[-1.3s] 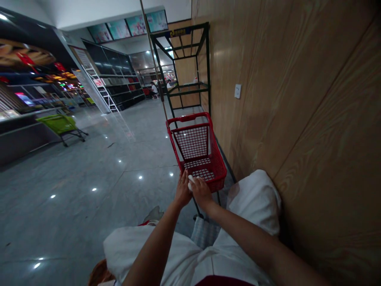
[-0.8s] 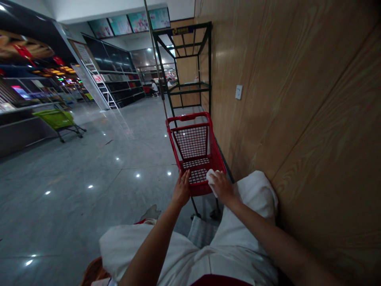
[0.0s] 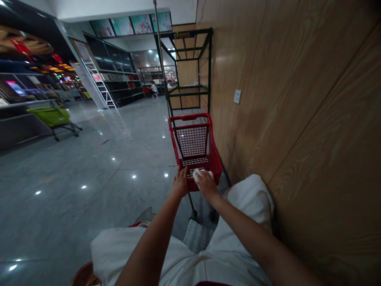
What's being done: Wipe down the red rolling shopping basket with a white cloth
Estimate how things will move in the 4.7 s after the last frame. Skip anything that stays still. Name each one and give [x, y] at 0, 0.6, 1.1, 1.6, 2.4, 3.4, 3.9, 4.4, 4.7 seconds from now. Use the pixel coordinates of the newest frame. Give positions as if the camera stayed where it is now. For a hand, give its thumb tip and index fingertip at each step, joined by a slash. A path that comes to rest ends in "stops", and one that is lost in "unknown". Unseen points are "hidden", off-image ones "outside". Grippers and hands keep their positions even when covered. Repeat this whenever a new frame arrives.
red rolling shopping basket: [195, 154] [191, 154] [187, 154] [185, 155] [182, 153] [185, 156] [185, 155] stops
white cloth: [199, 175] [204, 175] [182, 179] [196, 178] [189, 185] [206, 181] [195, 185] [199, 178] [203, 179]
left hand: [186, 186]/[187, 167] [178, 187]/[182, 171] [179, 189]/[179, 174] [182, 188]/[181, 174] [184, 188]/[181, 173] [181, 187]/[182, 179] [177, 189]/[180, 179] unknown
right hand: [199, 179]/[195, 172] [206, 179]/[203, 173] [184, 184]/[180, 177] [197, 179]/[193, 173] [186, 165]/[189, 169] [205, 177]/[200, 173] [190, 181]/[186, 179] [194, 178]/[189, 177] [199, 179]/[197, 173]

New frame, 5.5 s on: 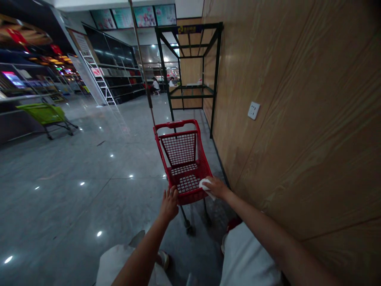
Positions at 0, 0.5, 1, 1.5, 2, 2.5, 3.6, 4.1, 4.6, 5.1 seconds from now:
red rolling shopping basket: [182, 163] [182, 161] [183, 161] [184, 162] [190, 164] [197, 160] [175, 172] [175, 167] [177, 164] [177, 163]
white cloth: [206, 187] [187, 188] [196, 190] [205, 186] [189, 199] [214, 191] [202, 200] [198, 198] [203, 190] [205, 192]
left hand: [174, 206]/[180, 192] [178, 203]/[181, 188] [181, 203]/[184, 189] [182, 206]/[186, 190] [172, 207]/[179, 185] [181, 172]/[187, 165] [172, 194]/[176, 177] [173, 192]/[177, 176] [177, 188]/[182, 173] [177, 188]/[182, 173]
right hand: [204, 189]/[200, 185] [186, 193]/[182, 188] [192, 191]/[191, 186] [204, 188]/[201, 184] [190, 204]/[186, 200] [215, 193]/[210, 189] [200, 205]/[193, 196] [199, 200]/[201, 189] [207, 189]/[204, 182] [212, 188]/[206, 188]

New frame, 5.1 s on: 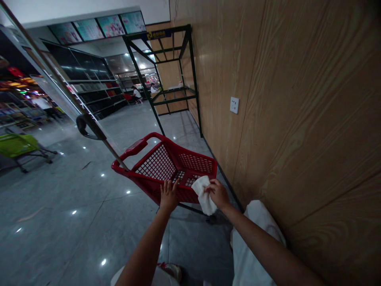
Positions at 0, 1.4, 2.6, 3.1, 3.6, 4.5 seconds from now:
red rolling shopping basket: [170, 171] [171, 172] [177, 176] [178, 176] [180, 177] [181, 177]
white cloth: [204, 195] [198, 194] [183, 189] [215, 185] [201, 188] [201, 189]
left hand: [176, 197]/[177, 180] [179, 189]/[181, 184] [170, 184]/[165, 185] [174, 184]/[169, 186] [176, 185]/[171, 187] [177, 187]/[172, 188]
right hand: [210, 189]/[204, 191] [198, 197]/[195, 187] [182, 189]/[179, 182] [213, 187]/[210, 180] [202, 189]/[198, 182] [201, 191]/[198, 183]

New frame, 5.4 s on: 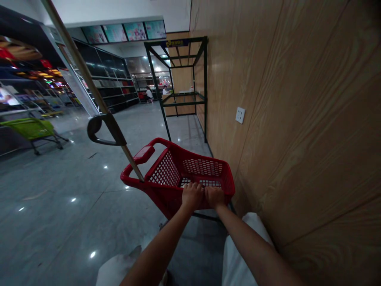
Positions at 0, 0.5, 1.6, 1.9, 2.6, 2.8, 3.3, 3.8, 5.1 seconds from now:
red rolling shopping basket: [181, 178] [178, 176] [178, 176] [178, 176] [176, 175] [176, 174] [176, 175] stops
white cloth: [195, 188] [176, 185] [163, 194] [151, 176] [163, 188] [180, 189] [162, 188] [193, 188] [158, 186]
left hand: [202, 190]/[200, 187] [184, 188]/[184, 186] [168, 185]/[171, 183] [164, 183]/[167, 179] [168, 180]/[163, 180] [185, 184]/[183, 184] [167, 181]/[167, 179] [194, 186]/[193, 186] [162, 182]/[164, 179]
right hand: [206, 188]/[206, 192] [203, 189]/[203, 192] [200, 188]/[201, 190] [198, 187]/[199, 190] [198, 187]/[198, 190] [197, 187]/[197, 190] [198, 187]/[198, 188] [197, 188]/[196, 189] [199, 186]/[200, 188]

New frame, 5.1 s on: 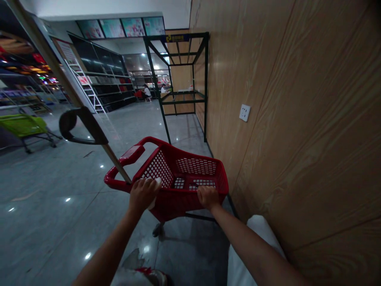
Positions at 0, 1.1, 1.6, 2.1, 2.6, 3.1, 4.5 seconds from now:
red rolling shopping basket: [171, 178] [172, 178] [172, 177] [169, 177] [170, 177] [171, 177] [189, 164]
white cloth: [155, 191] [161, 182] [172, 193] [182, 188] [148, 183] [168, 187] [162, 160]
left hand: [159, 187]/[161, 182] [166, 191]/[172, 181] [173, 191]/[175, 186] [184, 191]/[186, 185] [147, 187]/[152, 180] [164, 193]/[171, 185] [162, 158]/[165, 153]
right hand: [199, 190]/[200, 193] [194, 191]/[196, 192] [195, 191]/[197, 192] [191, 191]/[193, 191] [192, 192]/[193, 192] [195, 188]/[197, 189] [196, 171]/[189, 175]

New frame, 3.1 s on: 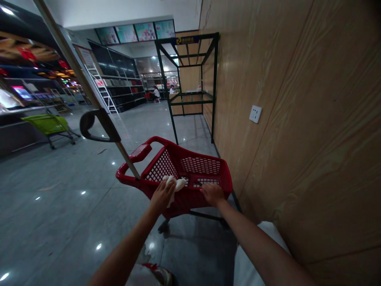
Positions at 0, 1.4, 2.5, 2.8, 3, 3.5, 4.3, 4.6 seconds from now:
red rolling shopping basket: [177, 176] [196, 165] [194, 161] [191, 162] [191, 161] [189, 158] [186, 160] [185, 160]
white cloth: [175, 187] [170, 160] [178, 160] [179, 162] [180, 163] [177, 163] [172, 162] [162, 164]
left hand: [171, 192]/[177, 184] [169, 157]/[172, 153] [188, 161]/[189, 161] unknown
right hand: [201, 189]/[203, 190] [203, 172]/[196, 175] [192, 172]/[195, 172] [195, 170]/[198, 170] [200, 166]/[202, 168] [199, 164]/[200, 165] [195, 163]/[197, 164] [195, 165]/[196, 165]

